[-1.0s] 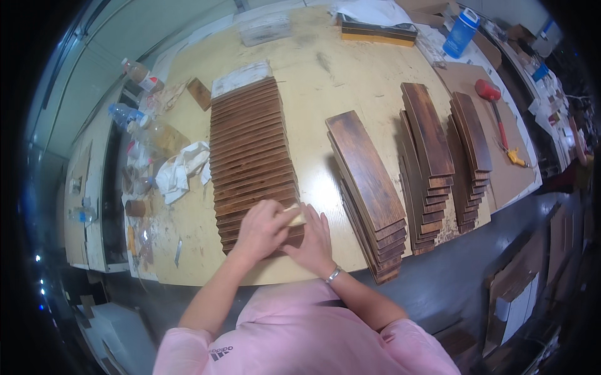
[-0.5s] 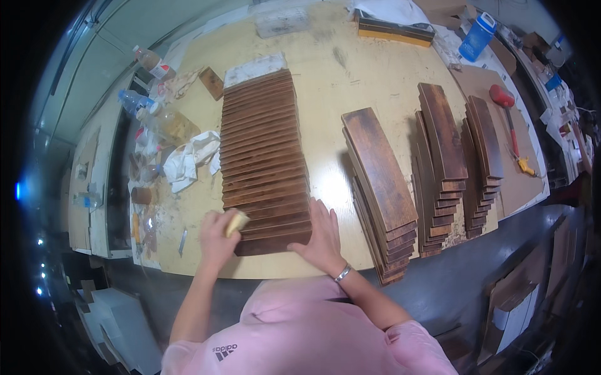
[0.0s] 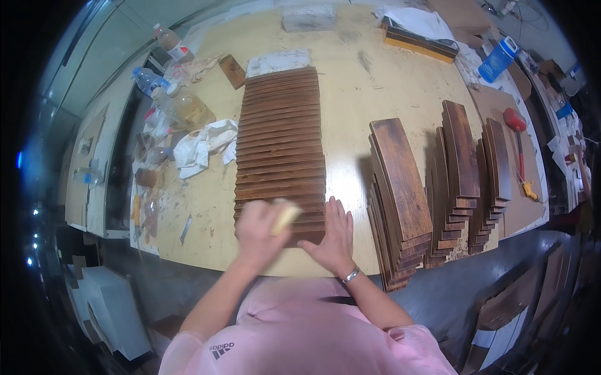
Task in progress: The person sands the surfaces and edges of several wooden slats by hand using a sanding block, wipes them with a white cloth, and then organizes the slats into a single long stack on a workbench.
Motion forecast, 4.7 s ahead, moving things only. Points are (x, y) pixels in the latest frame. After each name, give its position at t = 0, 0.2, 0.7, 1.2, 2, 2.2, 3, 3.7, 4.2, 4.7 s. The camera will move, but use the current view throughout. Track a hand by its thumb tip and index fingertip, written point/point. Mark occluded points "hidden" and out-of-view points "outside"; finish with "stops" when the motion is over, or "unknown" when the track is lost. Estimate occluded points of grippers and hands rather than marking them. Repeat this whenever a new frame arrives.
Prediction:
yellow sanding sponge block: (285, 217) (283, 223) (249, 233) (171, 234) (160, 219) (158, 222) (156, 219) (211, 211) (318, 215) (297, 215)
left hand: (283, 229)/(285, 208) (277, 232)/(281, 215) (256, 239)/(259, 221) (177, 238)/(168, 229) (160, 225)/(156, 222) (159, 227)/(155, 226) (150, 223)/(152, 216) (206, 220)/(201, 206) (307, 227)/(318, 220) (286, 229)/(296, 216)
right hand: (303, 241)/(328, 201) (302, 243)/(329, 202) (304, 241)/(331, 200) (316, 242)/(339, 200) (333, 241)/(355, 202) (332, 242)/(354, 202) (328, 241)/(349, 201) (313, 240)/(338, 200) (302, 238)/(331, 200) (300, 240)/(328, 201)

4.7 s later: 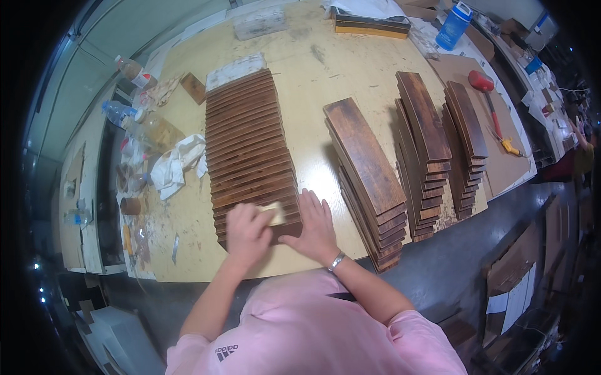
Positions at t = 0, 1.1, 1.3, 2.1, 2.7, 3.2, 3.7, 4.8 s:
yellow sanding sponge block: (272, 214) (188, 252) (242, 220) (267, 168) (267, 169) (221, 175) (237, 157) (165, 171)
left hand: (265, 229)/(271, 215) (191, 263)/(186, 249) (228, 235)/(228, 220) (255, 184)/(260, 170) (256, 180)/(263, 164) (221, 183)/(225, 167) (232, 168)/(237, 153) (165, 174)/(163, 167)

